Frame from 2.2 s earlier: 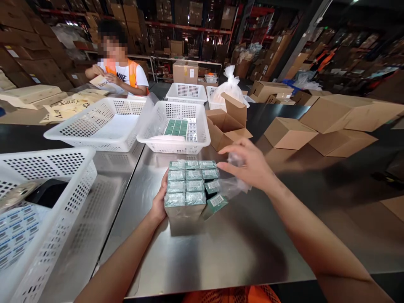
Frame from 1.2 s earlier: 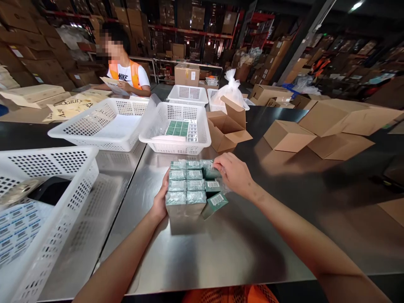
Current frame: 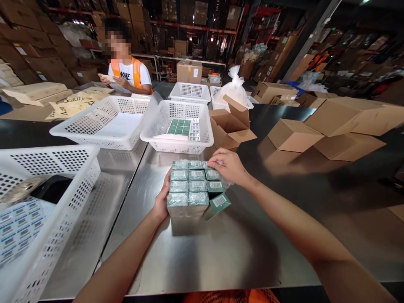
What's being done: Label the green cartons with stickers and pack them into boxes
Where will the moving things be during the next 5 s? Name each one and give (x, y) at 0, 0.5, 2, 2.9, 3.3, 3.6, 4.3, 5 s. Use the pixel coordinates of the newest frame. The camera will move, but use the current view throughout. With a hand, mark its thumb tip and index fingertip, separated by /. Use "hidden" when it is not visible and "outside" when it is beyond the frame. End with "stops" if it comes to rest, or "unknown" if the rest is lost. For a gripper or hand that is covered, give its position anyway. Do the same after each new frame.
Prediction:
clear plastic wrap: (222, 175) (224, 175) (214, 178) (219, 178) (219, 177) (220, 176) (212, 173) (216, 189)
right hand: (208, 162)/(207, 165) (208, 163)/(208, 165) (201, 159)/(200, 163) (192, 162)/(202, 161) (198, 156)/(198, 156) (191, 159)/(199, 150) (200, 156)/(200, 163) (196, 172)/(199, 172)

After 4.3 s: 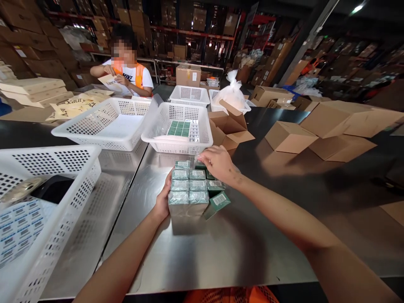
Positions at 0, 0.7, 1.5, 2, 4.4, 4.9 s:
clear plastic wrap: (211, 173) (216, 188) (218, 194) (219, 190) (213, 208) (215, 210)
right hand: (200, 156)/(200, 162) (196, 172)/(199, 172) (197, 173)/(198, 177) (206, 166)/(200, 170) (206, 181)/(201, 185) (191, 189)/(201, 187)

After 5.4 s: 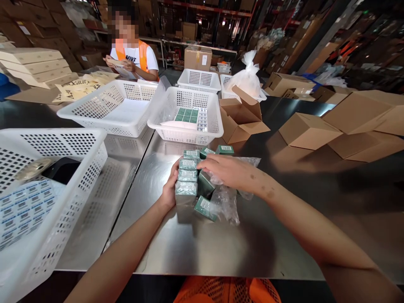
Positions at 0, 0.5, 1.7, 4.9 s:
green carton: (206, 208) (206, 208) (206, 208) (206, 234)
clear plastic wrap: (226, 198) (224, 191) (226, 187) hidden
right hand: (213, 168)/(203, 174) (203, 165)/(218, 163) (204, 165)/(205, 165) (218, 245)/(215, 226)

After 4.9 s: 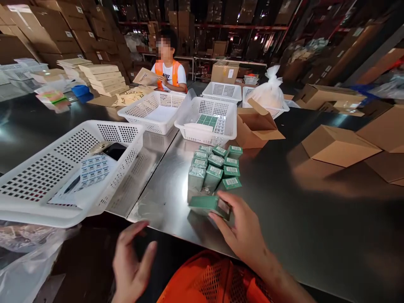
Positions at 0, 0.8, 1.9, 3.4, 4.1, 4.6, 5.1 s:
green carton: (208, 205) (207, 221) (203, 215) (197, 212) stops
green carton: (231, 185) (233, 186) (223, 228) (213, 222) stops
green carton: (232, 172) (232, 172) (251, 218) (231, 239) (228, 231) stops
green carton: (213, 177) (213, 177) (213, 177) (221, 185) (263, 217) stops
green carton: (220, 152) (220, 152) (220, 152) (220, 152) (220, 152) (260, 174) (281, 222)
green carton: (235, 152) (235, 152) (235, 152) (235, 152) (235, 152) (267, 156) (296, 208)
right hand: (216, 211)/(216, 196) (239, 194)/(229, 183) (257, 223)/(256, 210) (228, 185)/(223, 183) (238, 161)/(241, 138) (276, 158)/(284, 151) (291, 233)/(311, 207)

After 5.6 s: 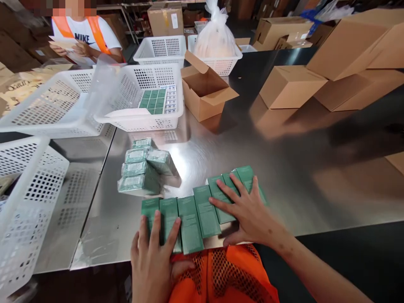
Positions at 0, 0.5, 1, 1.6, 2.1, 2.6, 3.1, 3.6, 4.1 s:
green carton: (150, 221) (115, 232) (88, 225) (82, 227) (75, 231) stops
green carton: (170, 224) (135, 231) (106, 226) (99, 232) (95, 231) stops
green carton: (190, 224) (152, 232) (121, 228) (114, 231) stops
green carton: (207, 210) (168, 229) (137, 225) (135, 228) stops
green carton: (222, 199) (190, 226) (159, 221) (154, 227) stops
green carton: (235, 194) (208, 218) (178, 217) (171, 230) stops
green carton: (250, 185) (225, 217) (193, 217) (185, 231) stops
green carton: (138, 184) (138, 184) (138, 184) (137, 173) (169, 246) (197, 224) (257, 213) (207, 221) (207, 221)
green carton: (162, 162) (162, 162) (162, 162) (162, 162) (162, 162) (162, 162) (162, 162) (162, 162) (178, 230)
clear plastic sleeve: hidden hidden hidden hidden (156, 223) (208, 237) (226, 256) (159, 282) hidden
clear plastic sleeve: hidden hidden hidden hidden hidden hidden hidden (156, 161) (149, 219)
left hand: (186, 252)/(179, 219) (142, 250)/(148, 225) (118, 246)/(120, 222) (114, 262)/(97, 225) (120, 212)/(136, 179) (217, 237)/(213, 217) (243, 290)/(232, 282) (183, 272)/(176, 261) (124, 219)/(149, 192)
right hand: (223, 243)/(210, 197) (181, 255)/(174, 225) (149, 247)/(142, 218) (129, 199)/(126, 199) (197, 277)/(191, 232) (230, 247)/(228, 263) (263, 171)/(256, 163) (163, 174)/(164, 144) (194, 269)/(192, 227)

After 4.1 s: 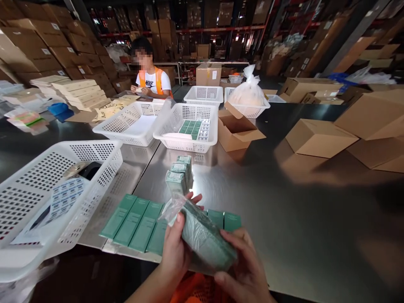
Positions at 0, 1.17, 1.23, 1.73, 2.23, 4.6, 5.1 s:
green carton: (205, 238) (271, 271) (267, 273) (253, 245) (257, 244) stops
green carton: (176, 183) (176, 183) (176, 183) (176, 183) (176, 183) hidden (285, 248)
clear plastic sleeve: (186, 219) (267, 287) (264, 291) hidden hidden hidden hidden
left hand: (178, 209)/(189, 197) (243, 268)/(247, 256) (244, 271)/(247, 265) outside unknown
right hand: (223, 271)/(223, 234) (273, 226)/(265, 222) (270, 228)/(261, 223) (245, 216)/(242, 211) (190, 195)/(188, 175) unknown

